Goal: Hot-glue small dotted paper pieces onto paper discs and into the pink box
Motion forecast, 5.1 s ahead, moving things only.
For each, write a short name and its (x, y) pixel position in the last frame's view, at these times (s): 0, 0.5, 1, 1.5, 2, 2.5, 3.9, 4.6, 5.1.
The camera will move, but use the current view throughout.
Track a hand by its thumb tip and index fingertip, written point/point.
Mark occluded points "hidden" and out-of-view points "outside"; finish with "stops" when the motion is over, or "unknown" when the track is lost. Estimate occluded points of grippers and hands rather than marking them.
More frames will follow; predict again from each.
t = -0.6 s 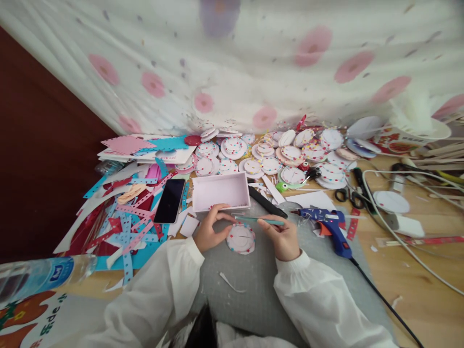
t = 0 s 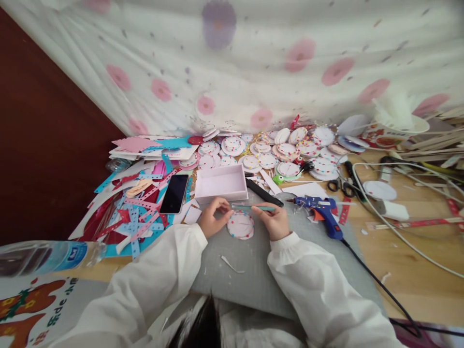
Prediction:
teal tweezers: (256, 208) (256, 209) (258, 208) (259, 207) (259, 207) (259, 207) (256, 208) (236, 212) (237, 225)
left hand: (231, 212)/(229, 205) (230, 212)/(233, 212) (231, 211)/(232, 211) (229, 207)/(229, 208) (229, 207)/(227, 209) (230, 207)/(229, 208) (233, 207)/(232, 210) (234, 211)/(234, 219) (231, 207)/(234, 215)
right hand: (252, 208)/(253, 209) (250, 209)/(251, 209) (252, 208)/(253, 208) (253, 207)/(253, 207) (254, 207)/(254, 207) (252, 207)/(254, 207) (250, 206)/(254, 210) (245, 221)/(238, 215) (241, 223)/(233, 216)

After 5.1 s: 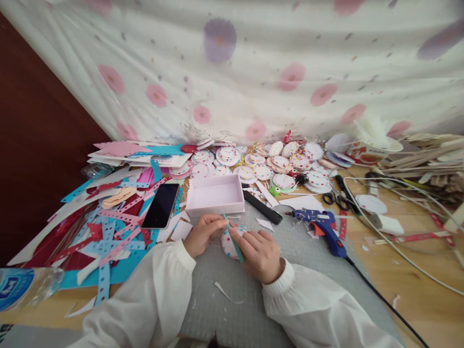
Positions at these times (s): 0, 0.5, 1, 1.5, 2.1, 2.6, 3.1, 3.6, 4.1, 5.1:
teal tweezers: (235, 243) (214, 237) (215, 241) (217, 246) (218, 248) (220, 254) (210, 263) stops
blue hot glue gun: (321, 221) (321, 221) (321, 221) (321, 221) (321, 221) (320, 221) (310, 229) (280, 225) (274, 224) (271, 227)
left hand: (228, 221)/(230, 230) (218, 217)/(219, 226) (221, 221)/(221, 231) (224, 226)/(222, 236) (225, 233)/(224, 242) (228, 240)/(227, 250) (226, 249)/(222, 259) (222, 247)/(219, 256) unknown
right hand: (240, 240)/(230, 231) (241, 238)/(232, 228) (240, 237)/(233, 229) (246, 234)/(239, 228) (283, 227)/(283, 215) (310, 229)/(328, 224) (302, 243)/(309, 239) (270, 238)/(284, 232) (268, 233)/(278, 227) (268, 235)/(274, 227)

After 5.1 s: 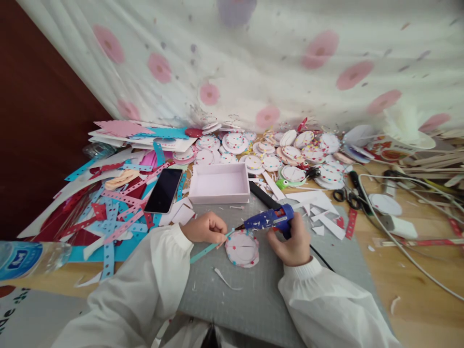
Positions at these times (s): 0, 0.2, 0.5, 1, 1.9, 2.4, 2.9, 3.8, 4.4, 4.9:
teal tweezers: (209, 249) (209, 249) (209, 249) (208, 249) (208, 250) (212, 250) (214, 249) (275, 219) (271, 226) (263, 231)
blue hot glue gun: (275, 219) (275, 219) (275, 218) (276, 219) (280, 218) (324, 220) stops
white paper disc with colored dots: (242, 248) (242, 248) (242, 248) (242, 248) (242, 248) (242, 248) (242, 248) (246, 245) (240, 233) (237, 233)
left hand: (225, 241)/(216, 247) (225, 241)/(217, 247) (226, 241)/(217, 247) (226, 242)/(217, 247) (227, 241)/(217, 247) (227, 238)/(222, 245) (228, 221)/(222, 231) (241, 255)/(246, 233) (235, 230)/(242, 224) (241, 249)/(245, 219)
right hand: (270, 227)/(278, 220) (271, 227)/(279, 219) (271, 226)/(279, 219) (272, 227)/(279, 220) (276, 224)/(285, 215) (316, 228)/(334, 227) (222, 241)/(214, 238) (273, 222)/(275, 215) (263, 228)/(271, 225) (254, 231)/(262, 231)

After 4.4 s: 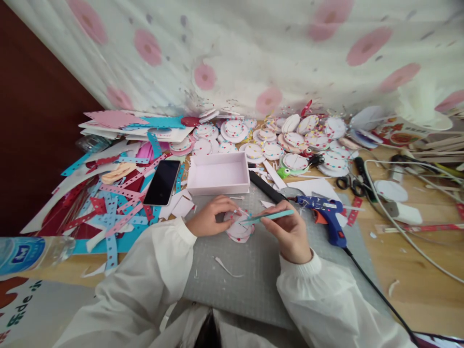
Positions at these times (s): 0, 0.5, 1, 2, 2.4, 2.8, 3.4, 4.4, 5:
teal tweezers: (270, 217) (263, 221) (258, 224) (259, 220) (259, 220) stops
left hand: (235, 221)/(241, 215) (241, 239)/(245, 210) stops
right hand: (262, 219)/(271, 215) (253, 222)/(261, 222) (248, 226)/(254, 226) (250, 222)/(256, 220) (251, 222)/(256, 220) (252, 222)/(257, 220) (252, 222)/(258, 220) (253, 222)/(259, 223) (252, 224)/(257, 225)

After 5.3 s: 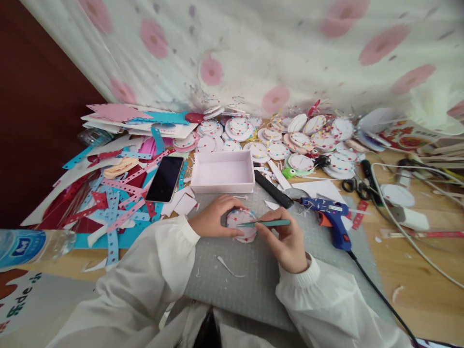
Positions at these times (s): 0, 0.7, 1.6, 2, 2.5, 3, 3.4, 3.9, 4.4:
pale pink box: (223, 171) (223, 171) (223, 171) (223, 172) (226, 181) stops
teal tweezers: (266, 223) (265, 224) (290, 212) (291, 206) (288, 208) (266, 186) (237, 191) (227, 192) (224, 192)
left hand: (245, 238)/(248, 211) (245, 239)/(247, 211) (244, 238)/(248, 210) (236, 220)/(230, 178) (244, 244)/(237, 201) (243, 239)/(235, 201) (245, 243)/(237, 202) (246, 242)/(237, 204) (244, 242)/(236, 207)
right hand: (258, 224)/(263, 224) (256, 226)/(261, 226) (289, 212)/(293, 210) (288, 207)/(289, 202) (279, 206)/(286, 205) (254, 186)/(262, 188) (242, 193)/(240, 195) (241, 195)/(236, 200) (239, 196)/(233, 200)

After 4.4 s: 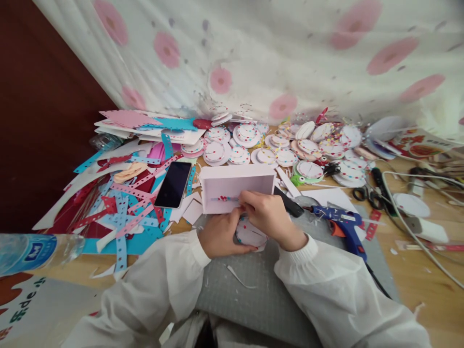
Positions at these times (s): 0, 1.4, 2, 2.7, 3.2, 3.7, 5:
pale pink box: (237, 189) (234, 178) stops
teal tweezers: (234, 199) (292, 212) (278, 218) (276, 221) (274, 220) (272, 221) (300, 212)
left hand: (255, 251)/(246, 214) (251, 245)/(248, 194) (241, 215)/(243, 213) (241, 214)/(241, 216) (242, 216)/(241, 220) (239, 217)/(242, 219) (236, 214)/(241, 217)
right hand: (250, 203)/(244, 208) (280, 209)/(290, 211) (268, 219)/(277, 220) (267, 221)/(275, 220) (266, 222)/(274, 219) (265, 223)/(272, 221) (292, 210)/(302, 215)

